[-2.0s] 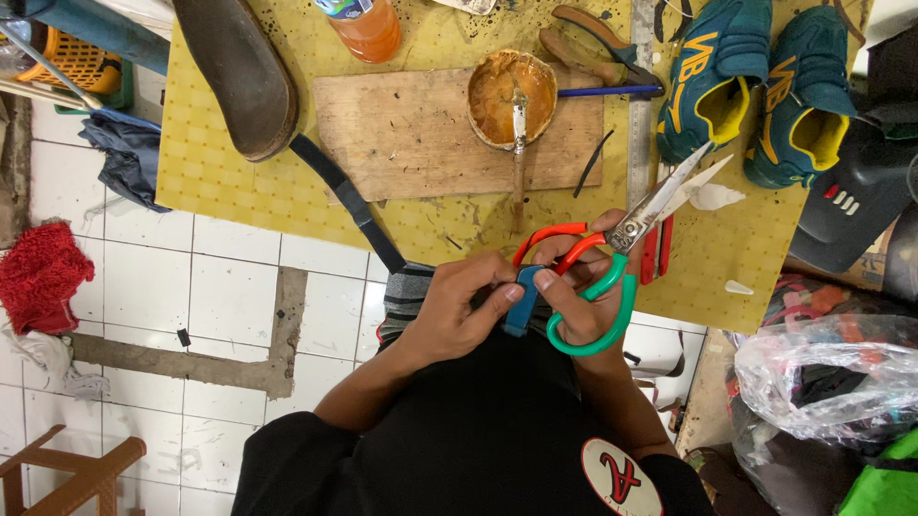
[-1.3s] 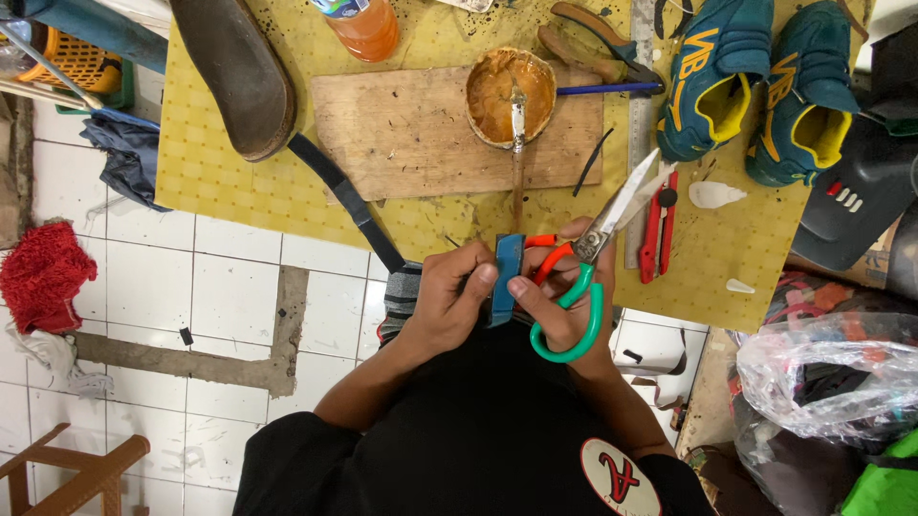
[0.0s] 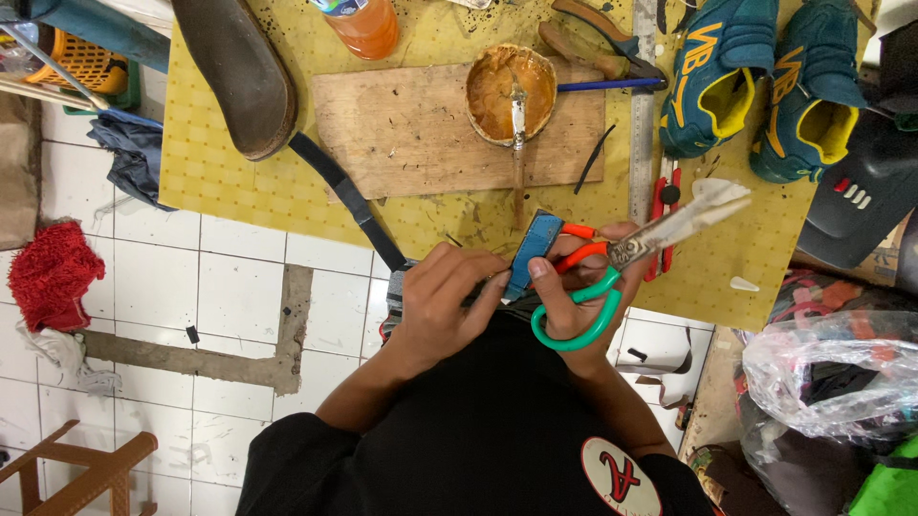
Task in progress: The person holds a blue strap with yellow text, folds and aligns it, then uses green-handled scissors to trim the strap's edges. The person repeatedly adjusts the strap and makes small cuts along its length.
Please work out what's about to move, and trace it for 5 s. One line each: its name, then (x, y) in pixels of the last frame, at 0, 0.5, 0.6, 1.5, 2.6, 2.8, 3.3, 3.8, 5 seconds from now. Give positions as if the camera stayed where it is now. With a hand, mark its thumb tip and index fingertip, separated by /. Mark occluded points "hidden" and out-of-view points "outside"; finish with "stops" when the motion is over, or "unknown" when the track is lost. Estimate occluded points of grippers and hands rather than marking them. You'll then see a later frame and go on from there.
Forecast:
blue strap with yellow text: (522, 272) (520, 265) (520, 262) (524, 275) (457, 261) (457, 263) (474, 257) (486, 282) (465, 284)
green and orange handled scissors: (617, 254) (600, 285) (598, 284) (623, 237) (526, 322) (523, 320) (525, 321) (530, 330) (533, 329)
left hand: (510, 271)/(509, 266) (506, 261)/(505, 262) (505, 260)/(504, 262) (504, 270)/(498, 249) (460, 252)/(466, 233) (461, 259)/(467, 243) (454, 261)/(470, 250) (470, 279)/(478, 267) (474, 280)/(476, 269)
right hand: (539, 258)/(606, 226) (512, 273)/(584, 257) (509, 270)/(574, 255) (548, 261)/(606, 222) (577, 361)/(493, 303) (573, 362)/(499, 299) (584, 362)/(489, 312) (598, 355)/(496, 356) (609, 342)/(503, 355)

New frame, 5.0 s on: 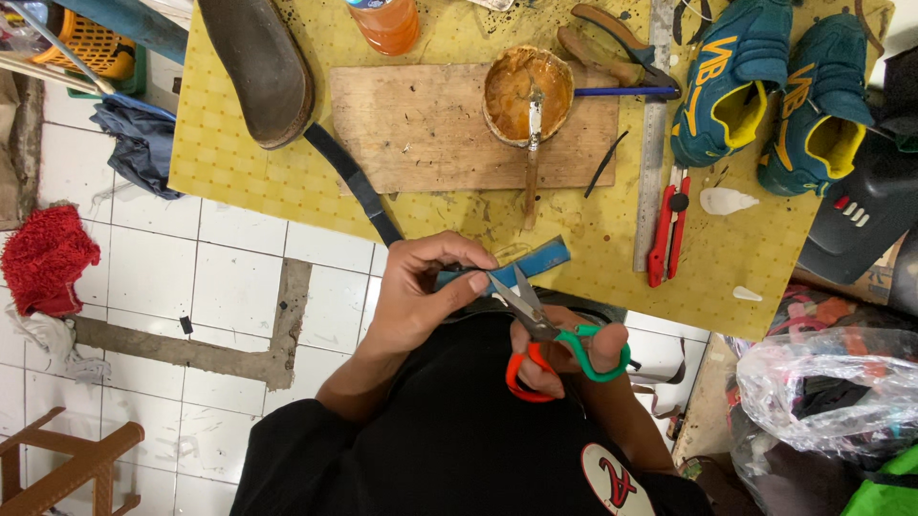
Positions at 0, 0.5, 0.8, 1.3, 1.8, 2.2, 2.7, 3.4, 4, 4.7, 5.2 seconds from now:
blue strap with yellow text: (480, 280) (485, 270) (522, 284) (522, 272) (498, 262) (489, 228) (471, 217) (468, 224) stops
green and orange handled scissors: (542, 328) (588, 309) (639, 260) (672, 300) (667, 319) (605, 265) (557, 256) (548, 258) stops
left hand: (490, 276)/(493, 265) (501, 267)/(491, 228) (520, 282)/(520, 235) (489, 261)/(497, 253) (445, 239)/(453, 240) (433, 187)/(424, 169) (431, 163)/(410, 130) (417, 151)/(389, 118) (420, 151)/(394, 119) stops
right hand: (619, 344)/(511, 354) (537, 347)/(556, 289) (560, 278)/(626, 228) (578, 310)/(664, 258) (577, 339)/(659, 248) (546, 292)/(613, 210) (525, 266)/(570, 223) (518, 277)/(554, 228) stops

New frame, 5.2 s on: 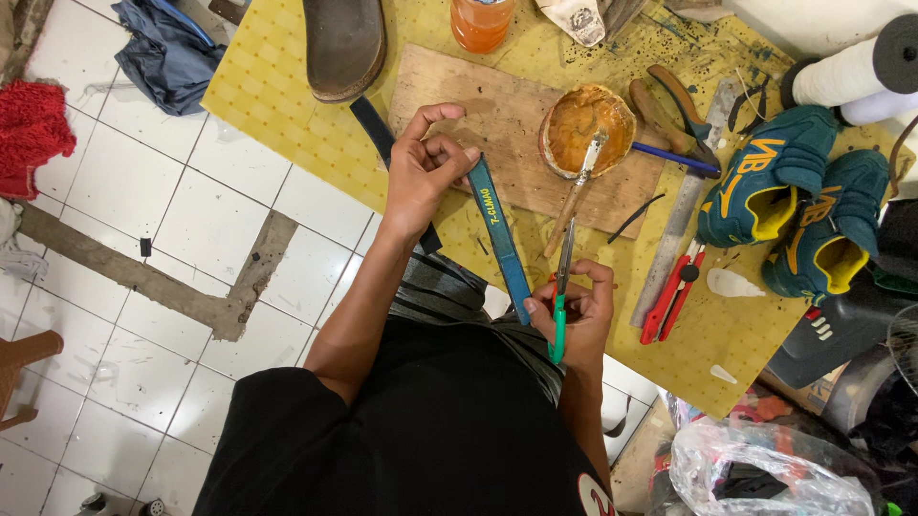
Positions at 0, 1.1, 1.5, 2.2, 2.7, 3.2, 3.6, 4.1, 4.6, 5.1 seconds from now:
blue strap with yellow text: (501, 238) (501, 237) (501, 237) (501, 237) (501, 237) (501, 238) (500, 237) (502, 236) (510, 240) (519, 242)
left hand: (476, 152)/(461, 114) (475, 152)/(461, 113) (475, 152)/(461, 112) (477, 153)/(462, 112) (476, 152)/(461, 112) (476, 153)/(462, 112) (475, 149)/(462, 112) (478, 142)/(466, 108) (364, 101)/(377, 72) (521, 239)/(510, 254)

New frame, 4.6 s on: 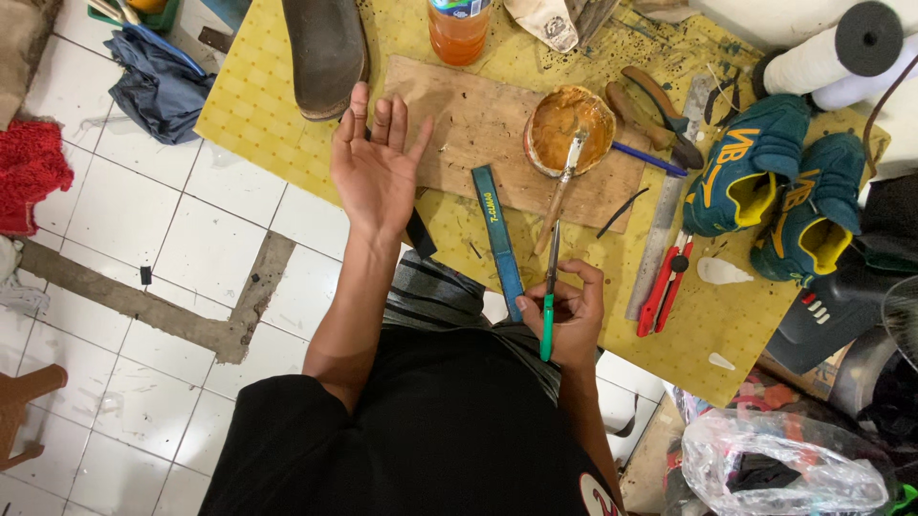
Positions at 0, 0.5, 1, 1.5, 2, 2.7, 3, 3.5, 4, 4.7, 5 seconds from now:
blue strap with yellow text: (499, 242) (508, 243) (523, 248) (511, 242) (524, 226) (519, 236) (525, 250) (543, 248) (541, 251) (570, 258) (577, 264)
green and orange handled scissors: (549, 291) (557, 291) (559, 291) (552, 292) (568, 269) (603, 227) (608, 249) (606, 238) stops
left hand: (349, 116)/(360, 89) (508, 240)/(499, 255) (530, 251)/(507, 263) (524, 249)/(511, 258) (530, 237)/(512, 238) (526, 248)/(506, 246) (532, 265)/(515, 262) (532, 271)/(532, 255) (523, 274)/(526, 252) (523, 275)/(528, 248) (524, 271)/(529, 270)
right hand: (518, 300)/(558, 269) (523, 298)/(571, 261) (526, 299)/(574, 263) (519, 303)/(567, 260) (548, 284)/(570, 251) (585, 262)/(610, 237) (592, 258)/(613, 246) (535, 248)/(539, 249) (554, 245)/(555, 242) (589, 263)/(598, 248) (593, 258)/(606, 252)

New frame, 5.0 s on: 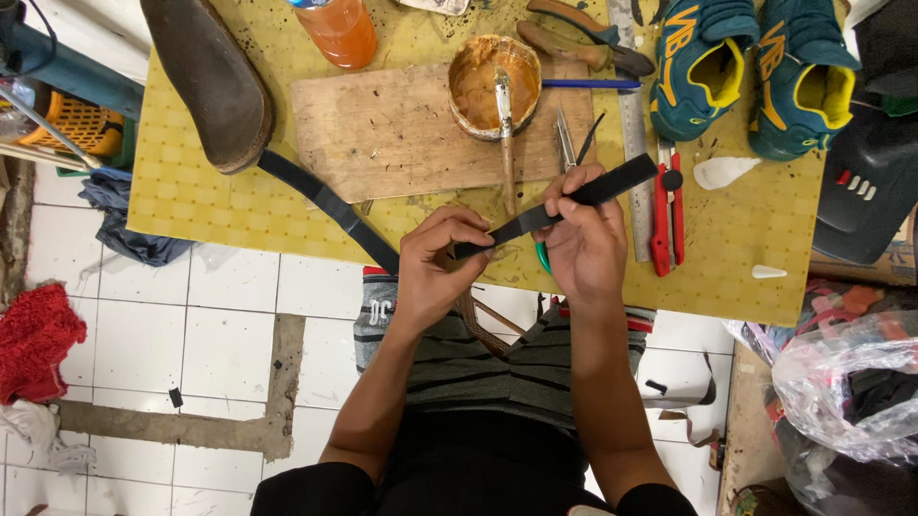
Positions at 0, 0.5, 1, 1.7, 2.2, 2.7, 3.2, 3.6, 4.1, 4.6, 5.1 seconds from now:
blue strap with yellow text: (545, 214) (543, 207) (549, 213) (545, 213) (544, 213) (539, 214) (537, 217) (533, 217) (523, 216) (517, 216) (514, 219)
left hand: (491, 243)/(494, 239) (484, 243)/(473, 230) (468, 237)/(448, 217) (456, 237)/(434, 211) (443, 232)/(425, 203) (462, 240)/(427, 202) (460, 236)/(425, 213) (454, 234)/(417, 206) (439, 228)/(404, 197) stops
right hand: (560, 201)/(573, 189) (560, 202)/(580, 177) (584, 192)/(592, 199) (588, 191)/(599, 192) (588, 193)/(599, 192) (577, 195)/(587, 192) (576, 197)/(585, 193) (574, 200)/(584, 195) (566, 200)/(575, 195) (567, 202)/(580, 191) (569, 203)/(584, 184)

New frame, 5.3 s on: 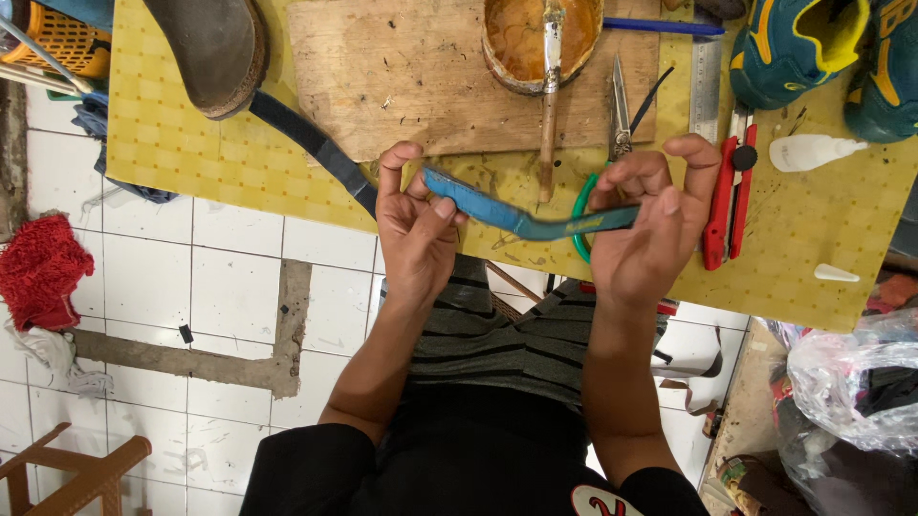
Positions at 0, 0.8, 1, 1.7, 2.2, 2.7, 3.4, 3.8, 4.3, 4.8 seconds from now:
blue strap with yellow text: (531, 226) (506, 216) (505, 216) (516, 221) (558, 203) (532, 200) (528, 200) (519, 192) (492, 175) (471, 170)
left hand: (450, 202)/(411, 152) (492, 217)/(437, 175) (495, 217)/(440, 173) (484, 202)/(439, 158) (539, 237)/(533, 231) (519, 217)/(514, 228) (519, 218)/(510, 231) (510, 212)/(508, 224) (488, 200)/(488, 200) (470, 198)/(468, 193)
right hand: (673, 190)/(679, 150) (595, 181)/(636, 167) (569, 184)/(640, 153) (525, 214)/(564, 151) (576, 192)/(614, 145) (537, 211)/(570, 148) (524, 223)/(579, 138) (540, 215)/(583, 142) (552, 201)/(565, 164) (529, 215)/(550, 173)

